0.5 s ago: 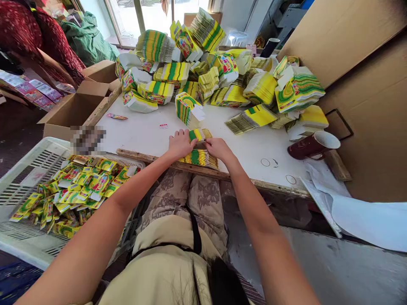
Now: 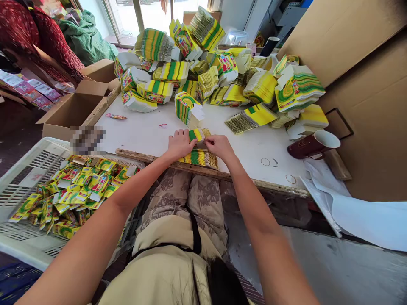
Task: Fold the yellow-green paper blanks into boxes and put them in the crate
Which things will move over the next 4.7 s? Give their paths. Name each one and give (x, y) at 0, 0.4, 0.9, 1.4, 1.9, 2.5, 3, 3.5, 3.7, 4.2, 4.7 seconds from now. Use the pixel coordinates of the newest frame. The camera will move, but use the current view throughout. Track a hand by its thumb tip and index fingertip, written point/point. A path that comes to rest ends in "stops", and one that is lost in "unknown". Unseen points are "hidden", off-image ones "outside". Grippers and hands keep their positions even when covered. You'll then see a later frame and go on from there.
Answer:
right hand: (205, 142)/(203, 144) (207, 141)/(206, 143) (199, 142)/(198, 144) (206, 142)/(203, 141) (210, 152)/(206, 151) (211, 141)/(208, 143) (205, 139)/(205, 141) (198, 141)/(199, 146) (205, 141)/(202, 143) (212, 147)/(211, 149) (210, 141)/(208, 139)

